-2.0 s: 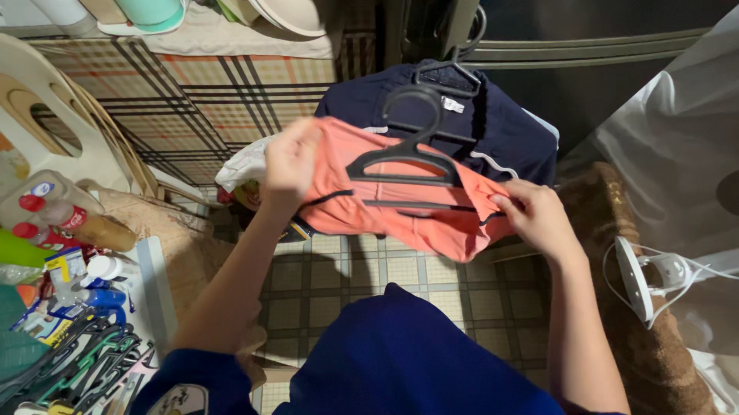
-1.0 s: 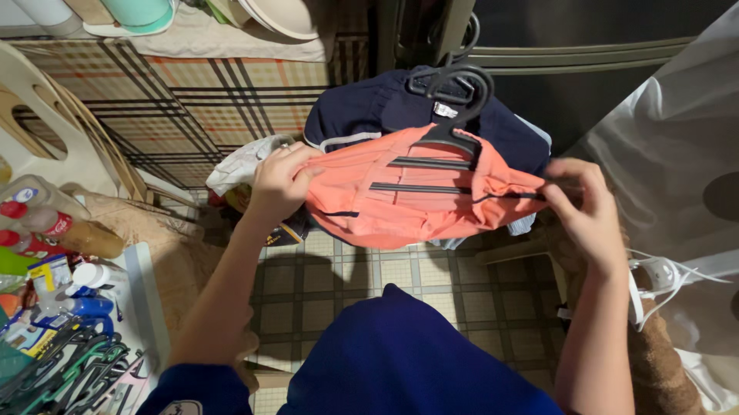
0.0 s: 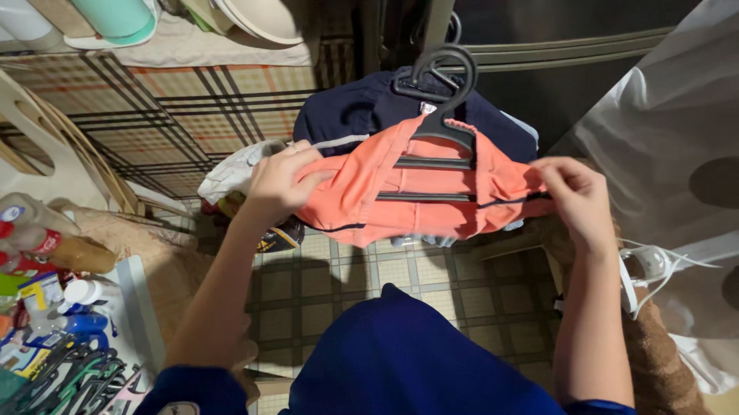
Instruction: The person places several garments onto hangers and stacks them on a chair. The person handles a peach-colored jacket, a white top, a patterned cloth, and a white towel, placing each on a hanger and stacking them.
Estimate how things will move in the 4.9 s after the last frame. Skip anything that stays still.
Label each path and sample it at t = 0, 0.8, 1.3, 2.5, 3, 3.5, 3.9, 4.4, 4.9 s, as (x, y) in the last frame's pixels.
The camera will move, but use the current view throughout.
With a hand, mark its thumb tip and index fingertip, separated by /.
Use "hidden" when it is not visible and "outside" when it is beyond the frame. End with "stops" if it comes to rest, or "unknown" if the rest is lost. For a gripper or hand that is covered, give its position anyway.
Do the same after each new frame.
peach top with dark trim: (418, 188) (436, 170) (408, 192) (411, 184) (415, 194) (403, 198) (418, 191) (416, 186) (407, 195)
black plastic hanger: (436, 133) (423, 98) (431, 127) (425, 109) (427, 124) (396, 135) (413, 144) (412, 116) (409, 118)
left hand: (326, 177)/(317, 169) (320, 160)/(306, 155) (296, 159)/(296, 162) (332, 161)/(323, 162) (324, 166)/(319, 157) (283, 173)/(282, 165) (274, 166)/(281, 153) (297, 156)/(294, 145) (282, 160)/(276, 154)
right hand: (543, 165)/(532, 164) (578, 182)/(586, 172) (519, 186)/(519, 169) (527, 173)/(523, 158) (528, 173)/(518, 163) (544, 179)/(538, 165) (569, 163)/(567, 163) (525, 155)/(528, 145) (584, 135)/(535, 153)

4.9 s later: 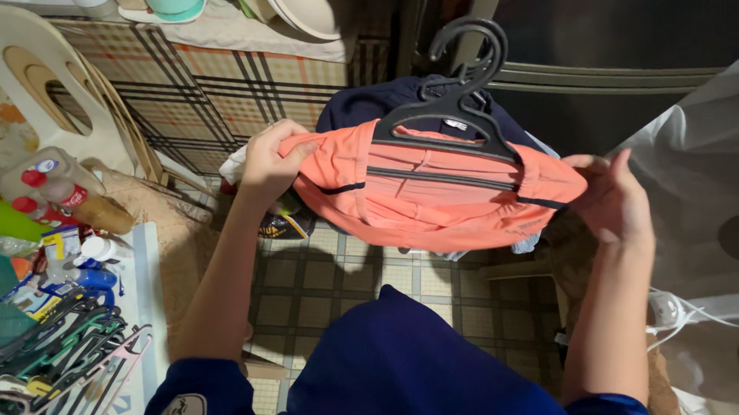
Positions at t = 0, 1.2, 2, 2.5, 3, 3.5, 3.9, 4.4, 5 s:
peach top with dark trim: (433, 194) (433, 192) (454, 194) (437, 179) (432, 179) (426, 186) (442, 180) (422, 140) (419, 141)
black plastic hanger: (445, 115) (434, 106) (447, 110) (461, 108) (457, 114) (451, 114) (449, 104) (471, 62) (463, 67)
left hand: (313, 145)/(308, 138) (289, 133)/(288, 135) (320, 148)/(310, 142) (332, 149)/(325, 142) (330, 150)/(324, 144) (331, 140)/(326, 131) (358, 124)/(362, 112) (405, 188)/(405, 159) (408, 240)/(412, 212)
right hand: (629, 153)/(572, 166) (575, 181)/(575, 181) (634, 157)/(626, 175) (562, 133)/(572, 137) (562, 129)/(566, 131) (524, 156)/(529, 150) (527, 163)/(531, 154) (535, 137)/(541, 130) (527, 129)/(533, 119)

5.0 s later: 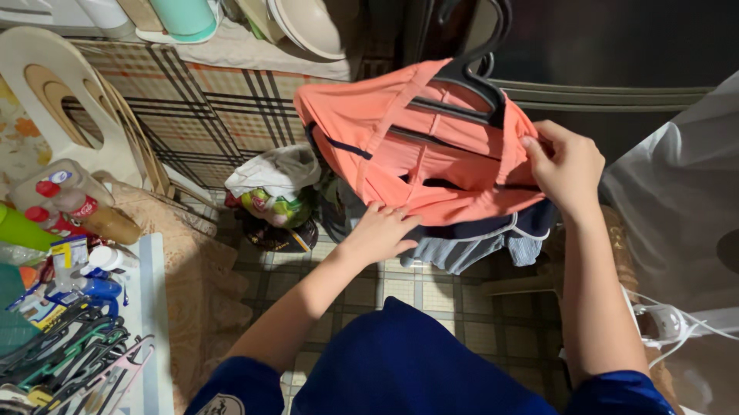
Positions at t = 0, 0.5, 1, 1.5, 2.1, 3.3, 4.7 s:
peach top with dark trim: (421, 150) (431, 169) (448, 227) (441, 147) (431, 185) (356, 221) (356, 221)
black plastic hanger: (462, 78) (463, 112) (472, 147) (476, 74) (455, 99) (370, 239) (370, 239)
left hand: (412, 247)/(415, 219) (405, 210)/(407, 191) (380, 178)/(362, 153) (336, 131)/(327, 122) (305, 190)/(308, 186) (295, 236)/(276, 221) outside
right hand: (526, 136)/(531, 127) (525, 167)/(527, 159) (538, 195)/(534, 201) (543, 128)/(543, 131) (549, 155)/(549, 159) (431, 158)/(437, 141) outside

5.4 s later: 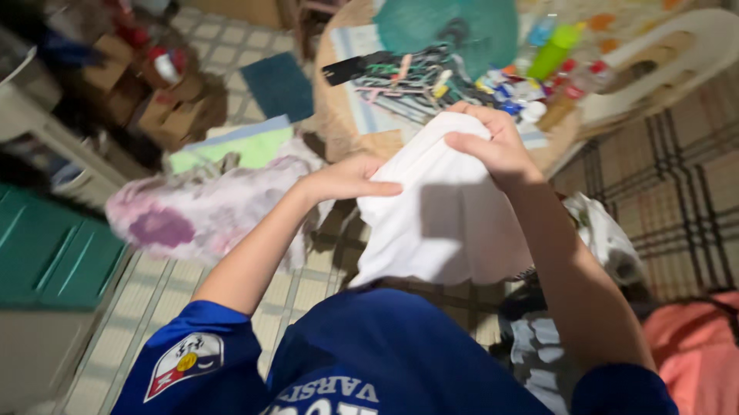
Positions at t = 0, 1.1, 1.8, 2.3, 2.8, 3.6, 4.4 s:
white top: (439, 207) (496, 105) (465, 166) (423, 184) (409, 188) (423, 179) (432, 175)
pale pink plastic hanger: (387, 98) (387, 98) (387, 98) (387, 98) (387, 98) (409, 72) (502, 15)
left hand: (398, 185)/(404, 180) (387, 96)/(399, 85) (410, 125)/(418, 99) (355, 154)/(349, 142) (343, 169)/(335, 159) (383, 192)/(383, 182) (380, 159)/(389, 137)
right hand: (449, 142)/(445, 136) (566, 157)/(574, 132) (512, 164)/(541, 147) (483, 194)/(485, 179) (460, 160)/(452, 164) (449, 161)/(456, 161) (495, 181)/(499, 175)

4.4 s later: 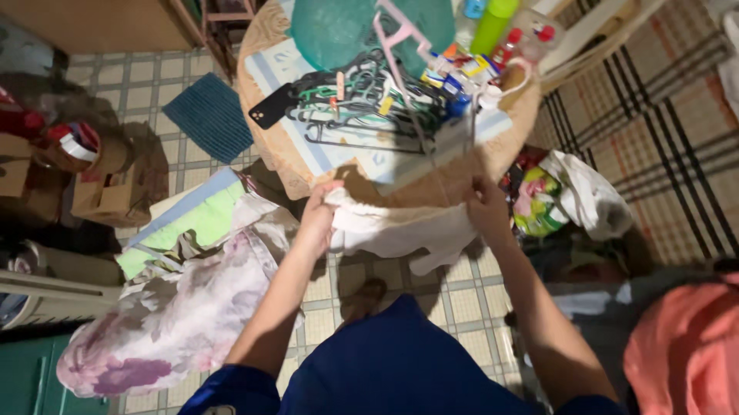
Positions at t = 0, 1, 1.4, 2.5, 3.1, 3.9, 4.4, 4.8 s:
white top: (402, 233) (438, 251) (374, 223) (440, 282) (448, 277) (465, 267) (477, 288) (499, 287)
pale pink plastic hanger: (436, 92) (641, 272) (623, 333) (628, 405) (668, 359) (563, 347) outside (632, 394)
left hand: (338, 210)/(340, 182) (413, 194)/(433, 184) (413, 173)/(404, 161) (488, 230)/(497, 199) (483, 231)/(497, 197) (359, 217)/(381, 202) (409, 220)/(419, 204) (404, 197)/(421, 186)
right hand: (469, 190)/(472, 181) (566, 294)/(555, 297) (603, 352)/(585, 348) (562, 325)/(555, 320) (556, 280)/(544, 266) (628, 257)/(616, 253) (620, 349)/(618, 327) (608, 318)/(602, 299)

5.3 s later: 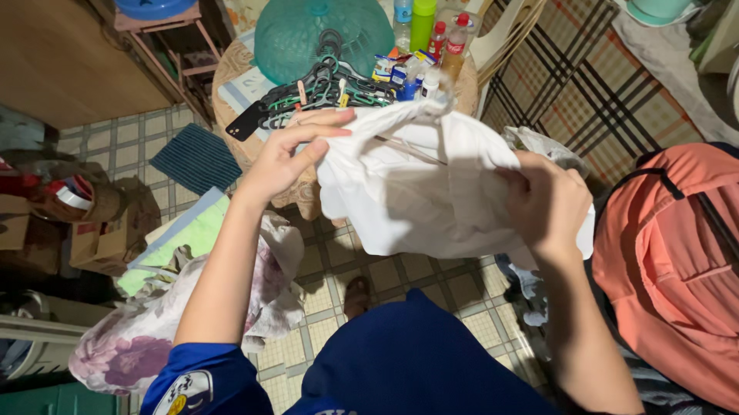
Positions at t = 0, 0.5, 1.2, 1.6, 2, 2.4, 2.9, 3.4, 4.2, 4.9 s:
white top: (427, 182) (444, 185) (469, 175) (473, 176) (465, 183) (493, 173) (523, 166) (572, 144) (557, 167) (560, 188)
pale pink plastic hanger: (425, 124) (482, 122) (522, 107) (509, 115) (497, 121) (542, 109) (574, 110) (646, 87) (620, 96) (642, 125)
left hand: (327, 148)/(345, 136) (342, 133)/(341, 131) (394, 73)/(388, 70) (411, 117)/(405, 110) (458, 99)/(455, 96) (502, 95)/(503, 94) (459, 110)/(464, 99) (498, 104)/(507, 98) (490, 109)/(498, 103) (510, 120)/(517, 115)
right hand: (510, 170)/(505, 162) (550, 174)/(558, 160) (568, 180)/(573, 172) (563, 172)/(561, 163) (555, 174)/(553, 166) (589, 177)/(591, 168) (672, 186)/(669, 188) (524, 187)/(532, 164) (510, 220)/(507, 215) (486, 271)/(519, 253)

